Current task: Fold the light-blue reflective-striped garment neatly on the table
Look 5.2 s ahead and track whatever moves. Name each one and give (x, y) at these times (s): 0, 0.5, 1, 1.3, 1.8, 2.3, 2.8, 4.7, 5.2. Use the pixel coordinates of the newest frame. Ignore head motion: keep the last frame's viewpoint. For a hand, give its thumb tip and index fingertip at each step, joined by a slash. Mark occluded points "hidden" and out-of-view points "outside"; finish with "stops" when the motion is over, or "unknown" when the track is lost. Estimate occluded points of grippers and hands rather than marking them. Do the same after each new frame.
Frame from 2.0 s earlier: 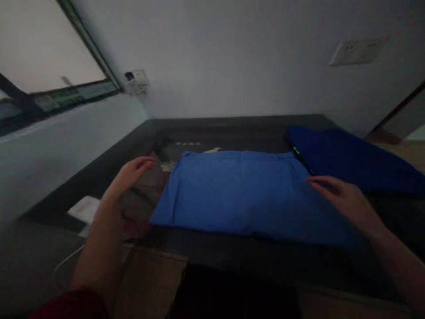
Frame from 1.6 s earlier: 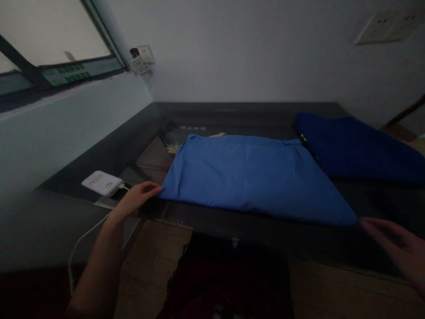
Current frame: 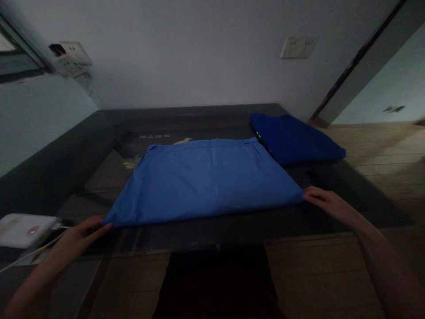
right hand: (303, 198)/(303, 202) (302, 193)/(306, 201) (301, 204)/(304, 199) (301, 205)/(300, 201) (318, 179)/(315, 179) (257, 185)/(257, 170) (248, 176)/(246, 162) (187, 206)/(178, 199) (116, 233)/(111, 216)

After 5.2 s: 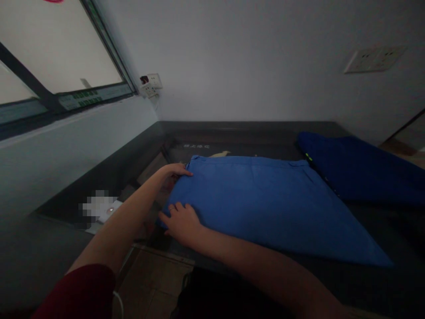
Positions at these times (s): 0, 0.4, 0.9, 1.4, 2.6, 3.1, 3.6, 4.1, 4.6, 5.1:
light-blue reflective-striped garment: (260, 204) (261, 203) (259, 201) (297, 205) (292, 207) (291, 206) (290, 204) (253, 200) (254, 199) (251, 202)
left hand: (194, 176)/(188, 176) (195, 168)/(196, 166) (198, 165)/(193, 158) (228, 143)/(222, 131) (328, 169)/(318, 158) (279, 157)/(282, 147) (263, 169)/(258, 171) (231, 167)/(228, 165) (220, 218)/(217, 189) (212, 228)/(217, 206)
right hand: (163, 232)/(161, 214) (164, 218)/(163, 218) (164, 212)/(160, 205) (234, 200)/(223, 193) (389, 255)/(371, 238) (378, 245)/(372, 236) (378, 246)/(370, 239) (317, 241)/(312, 238) (310, 240)/(317, 234) (304, 235)/(308, 233)

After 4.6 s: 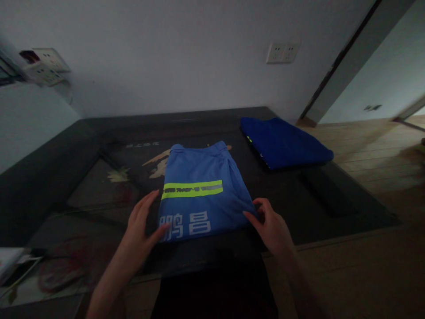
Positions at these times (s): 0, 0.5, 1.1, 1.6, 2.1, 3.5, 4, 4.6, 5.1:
light-blue reflective-striped garment: (202, 190) (203, 192) (202, 197) stops
left hand: (166, 221)/(157, 192) (163, 233)/(164, 208) (149, 250)/(169, 227) (188, 206)/(184, 188) (191, 210)/(194, 192) (187, 216)/(189, 198) (201, 222)/(206, 202) (212, 230)/(221, 210) (242, 238)/(239, 211)
right hand: (248, 211)/(253, 204) (245, 208)/(248, 205) (249, 216)/(247, 208) (212, 174)/(212, 163) (211, 165)/(212, 155) (163, 148)/(173, 152) (156, 154)/(161, 151) (157, 161)/(160, 157) (209, 158)/(208, 157)

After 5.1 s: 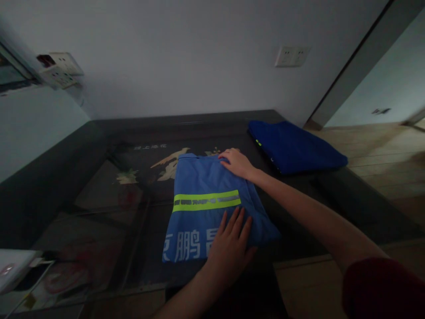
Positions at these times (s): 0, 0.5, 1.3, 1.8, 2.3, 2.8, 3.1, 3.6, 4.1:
left hand: (257, 248)/(253, 218) (254, 245)/(269, 231) (278, 263)/(280, 232) (256, 248)/(268, 228) (180, 222)/(168, 209) (173, 221)/(168, 207) (168, 244)/(166, 216) (159, 255)/(173, 234) (157, 260)/(167, 237)
right hand: (220, 162)/(218, 160) (229, 164)/(232, 164) (218, 183)/(215, 172) (231, 174)/(226, 168) (272, 214)/(265, 197) (266, 236)/(261, 204) (271, 235)/(265, 208) (266, 235)/(258, 212) (264, 236)/(258, 214)

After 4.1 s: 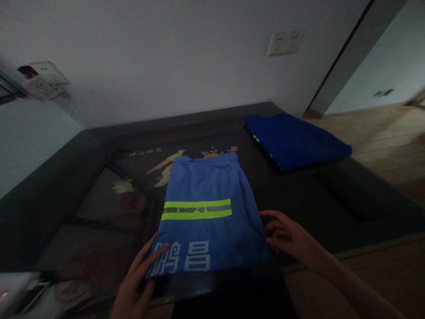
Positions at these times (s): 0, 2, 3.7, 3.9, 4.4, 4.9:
light-blue reflective-striped garment: (207, 213) (209, 219) (241, 198) (278, 171) (314, 128) (290, 143)
left hand: (155, 274)/(165, 248) (177, 177)/(176, 175) (200, 153)/(207, 152) (232, 120)/(239, 118) (273, 89)/(281, 87) (262, 121)/(264, 121)
right hand: (266, 240)/(259, 216) (244, 200)/(238, 198) (291, 186)/(272, 162) (333, 156)/(308, 136) (365, 104)/(343, 98) (314, 131)/(306, 128)

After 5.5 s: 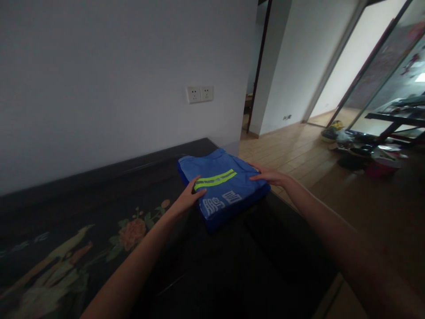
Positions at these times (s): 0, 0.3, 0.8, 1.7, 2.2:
left hand: (207, 191)/(201, 178) (209, 199)/(206, 185) (200, 178)/(199, 172) (197, 170)/(196, 161) (200, 170)/(195, 162)
right hand: (250, 179)/(245, 164) (252, 175)/(249, 169) (247, 164)/(243, 157) (228, 166)/(227, 161) (218, 161)/(219, 155)

